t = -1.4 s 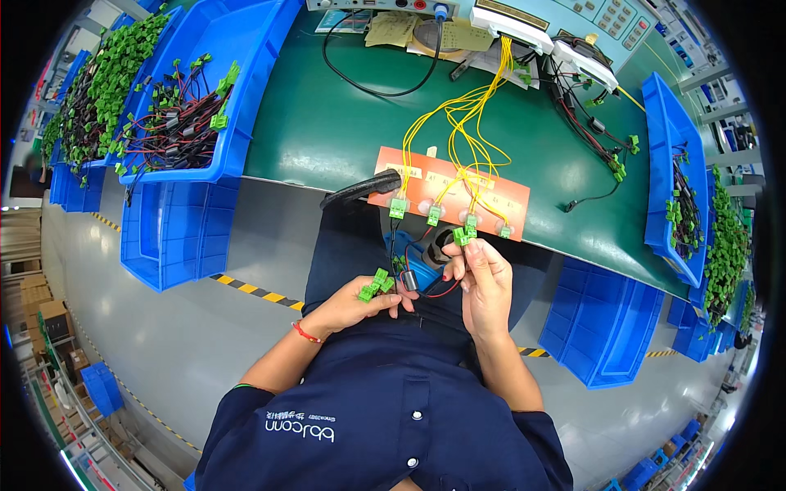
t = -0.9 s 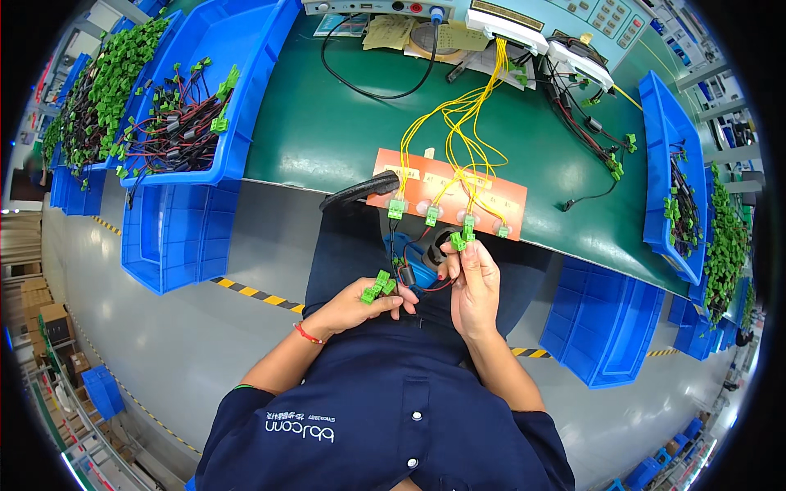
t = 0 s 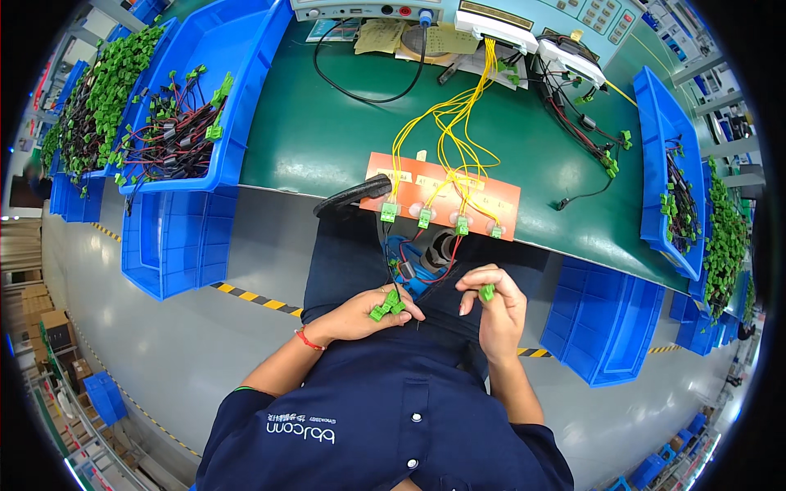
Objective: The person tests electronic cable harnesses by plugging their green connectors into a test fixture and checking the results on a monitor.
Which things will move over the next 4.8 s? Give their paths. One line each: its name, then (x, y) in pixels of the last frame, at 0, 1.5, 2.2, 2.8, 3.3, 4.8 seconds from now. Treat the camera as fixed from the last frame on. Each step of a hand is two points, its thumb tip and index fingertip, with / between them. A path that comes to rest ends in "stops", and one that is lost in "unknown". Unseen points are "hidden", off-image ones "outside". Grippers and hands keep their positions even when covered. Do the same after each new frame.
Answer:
cable harness with green connectors: (387, 307) (385, 305) (351, 270) (375, 245) (383, 301) hidden
cable harness with green connectors: (409, 271) (410, 267) (410, 266) (424, 265) (418, 323) hidden
left hand: (411, 320)/(420, 320) (414, 320)/(429, 324) (375, 269)/(390, 272) (403, 235)/(423, 238) (412, 306)/(412, 327) (220, 216)/(217, 186)
right hand: (481, 291)/(467, 276) (450, 297)/(441, 291) (515, 323)/(490, 340) (481, 283)/(477, 257) (447, 322)/(428, 327) (675, 193)/(681, 178)

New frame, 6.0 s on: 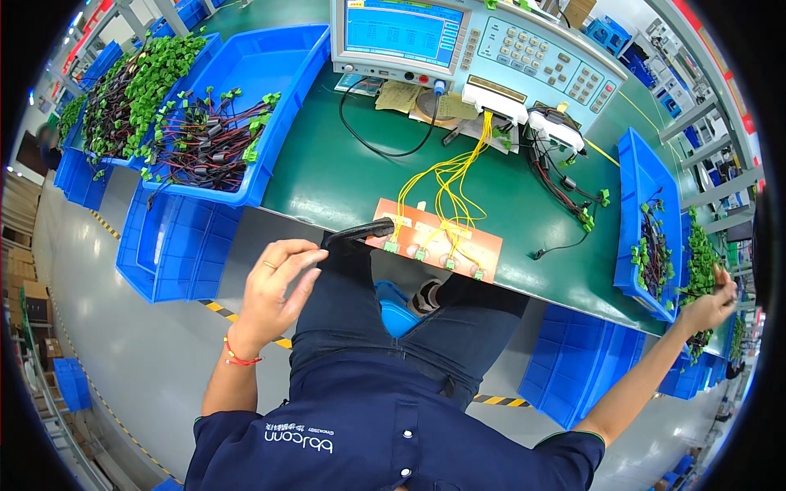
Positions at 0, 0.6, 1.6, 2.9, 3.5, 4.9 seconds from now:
cable harness with green connectors: (725, 292) (413, 312) (395, 300) (388, 291) (382, 301) (384, 299)
left hand: (313, 273)/(324, 254) (400, 288)/(419, 281) (381, 276)/(395, 268) (362, 278)/(370, 260) (351, 316)/(368, 320) (388, 269)/(393, 270)
right hand: (729, 281)/(723, 270) (402, 344)/(416, 341) (412, 326)/(416, 326) (418, 278)/(403, 274) (426, 266)/(405, 275) (415, 312)/(405, 313)

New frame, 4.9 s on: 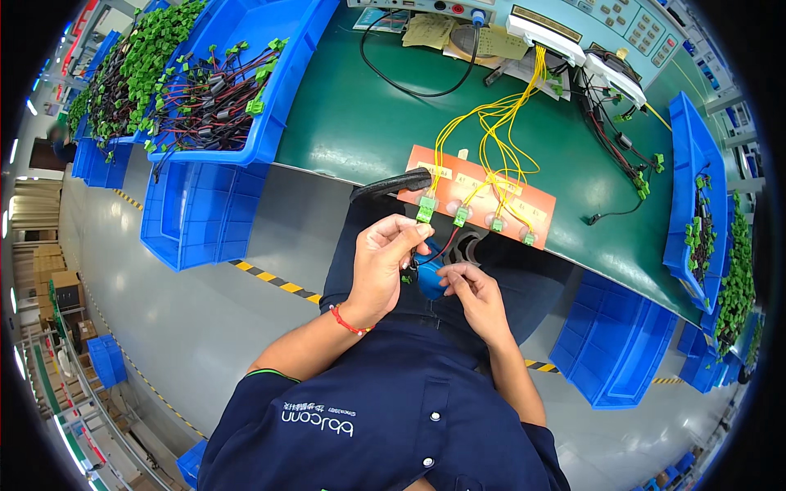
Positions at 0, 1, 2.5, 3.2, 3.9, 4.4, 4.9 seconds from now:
cable harness with green connectors: (418, 261) (431, 269) (433, 260) (447, 257) (472, 261) (463, 264) (423, 257)
left hand: (422, 228)/(428, 230) (451, 278)/(447, 278) (462, 288)/(479, 266) (466, 269)/(478, 264) (491, 248)/(498, 256) (443, 268)/(448, 247) (413, 248)/(411, 265)
right hand: (452, 275)/(441, 275) (473, 270)/(457, 281) (451, 289)/(437, 287) (475, 282)/(483, 273) (519, 263)/(512, 261) (509, 256)/(497, 250) (444, 297)/(443, 274)

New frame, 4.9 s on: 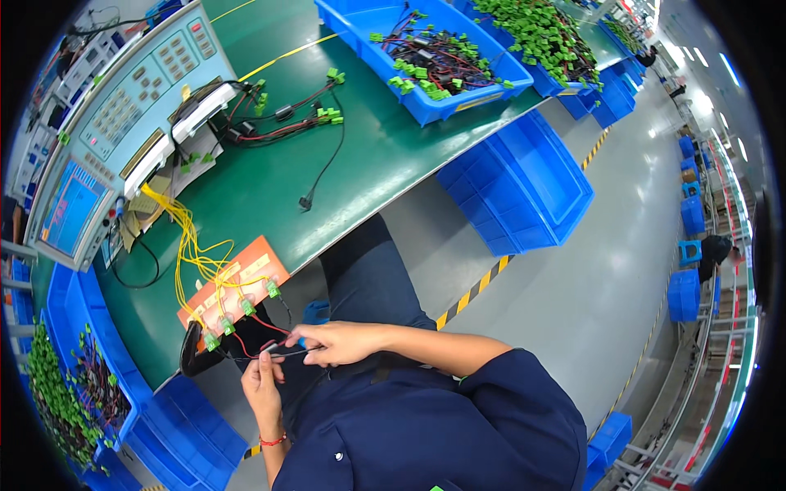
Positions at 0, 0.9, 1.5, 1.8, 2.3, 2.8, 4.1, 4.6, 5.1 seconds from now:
cable harness with green connectors: (273, 351) (265, 349) (280, 376) (303, 394) (251, 395) (258, 383) (272, 387) (240, 395) (230, 377)
cable harness with green connectors: hidden hidden hidden hidden (431, 49) (457, 62) (287, 357) (288, 362) (271, 350)
left hand: (263, 353)/(280, 360) (238, 343)/(247, 332) (239, 352)/(257, 356) (288, 387)/(305, 387) (258, 375)/(284, 370) (268, 362)/(292, 361) (276, 367)/(281, 338) (235, 371)/(245, 357) (236, 353)/(253, 352)
right hand: (309, 359)/(295, 346) (324, 329)/(312, 343) (270, 317)/(268, 340) (348, 364)/(329, 356) (422, 59)/(429, 55) (478, 60)/(464, 42) (308, 377)/(289, 383) (314, 359)/(313, 361) (314, 363)/(283, 363)

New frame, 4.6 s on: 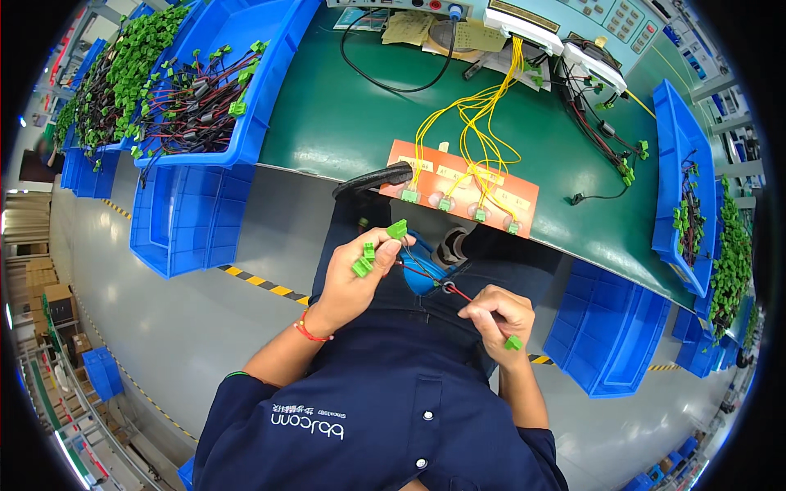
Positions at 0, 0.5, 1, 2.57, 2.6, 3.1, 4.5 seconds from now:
cable harness with green connectors: (365, 260) (368, 235) (374, 214) (393, 269) (394, 271) (385, 282) (378, 285)
cable harness with green connectors: (447, 286) (443, 261) (412, 257) (417, 272) (417, 275) (407, 290) (415, 290)
left hand: (395, 242)/(408, 238) (406, 228)/(416, 242) (412, 219)/(410, 238) (420, 281)/(431, 275) (423, 285)/(431, 284) (398, 303)/(416, 300) (402, 292)/(414, 292)
right hand: (465, 305)/(462, 305) (460, 307)/(447, 285) (437, 274)/(426, 264) (468, 262)/(448, 261) (472, 262)/(451, 257) (495, 255)/(469, 244) (482, 229)/(467, 260)

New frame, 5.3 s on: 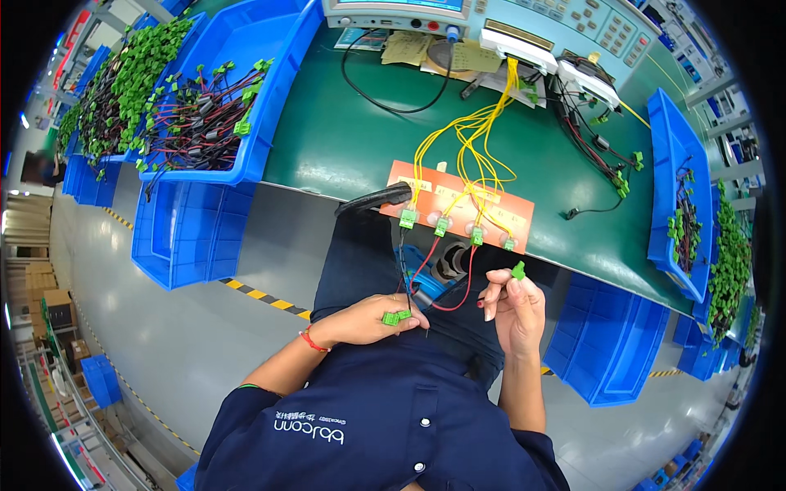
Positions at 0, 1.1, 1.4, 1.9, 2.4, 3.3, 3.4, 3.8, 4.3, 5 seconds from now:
cable harness with green connectors: (395, 318) (382, 316) (379, 292) (358, 276) (389, 243) (55, 178) (129, 87) (241, 103) hidden hidden
cable harness with green connectors: (420, 295) (427, 270) (427, 273) (427, 276) (440, 280) (61, 133) (142, 56) (247, 90) hidden hidden
cable harness with green connectors: hidden hidden hidden hidden hidden hidden hidden hidden (672, 212) (721, 249)
left hand: (419, 325)/(425, 328) (416, 328)/(429, 336) (411, 296)/(426, 307) (386, 279)/(401, 277) (419, 234)/(443, 241) (74, 116)/(87, 90) (156, 61)/(154, 52) (256, 104)/(246, 84) (236, 103)/(231, 87) (225, 100)/(223, 94)
right hand: (515, 281)/(490, 274) (490, 269)/(478, 265) (492, 306)/(474, 303) (505, 305)/(492, 304) (478, 294)/(481, 264) (435, 317)/(426, 310) (444, 311)/(433, 304) (661, 268)/(648, 258) (677, 204)/(684, 200) (728, 240)/(725, 240)

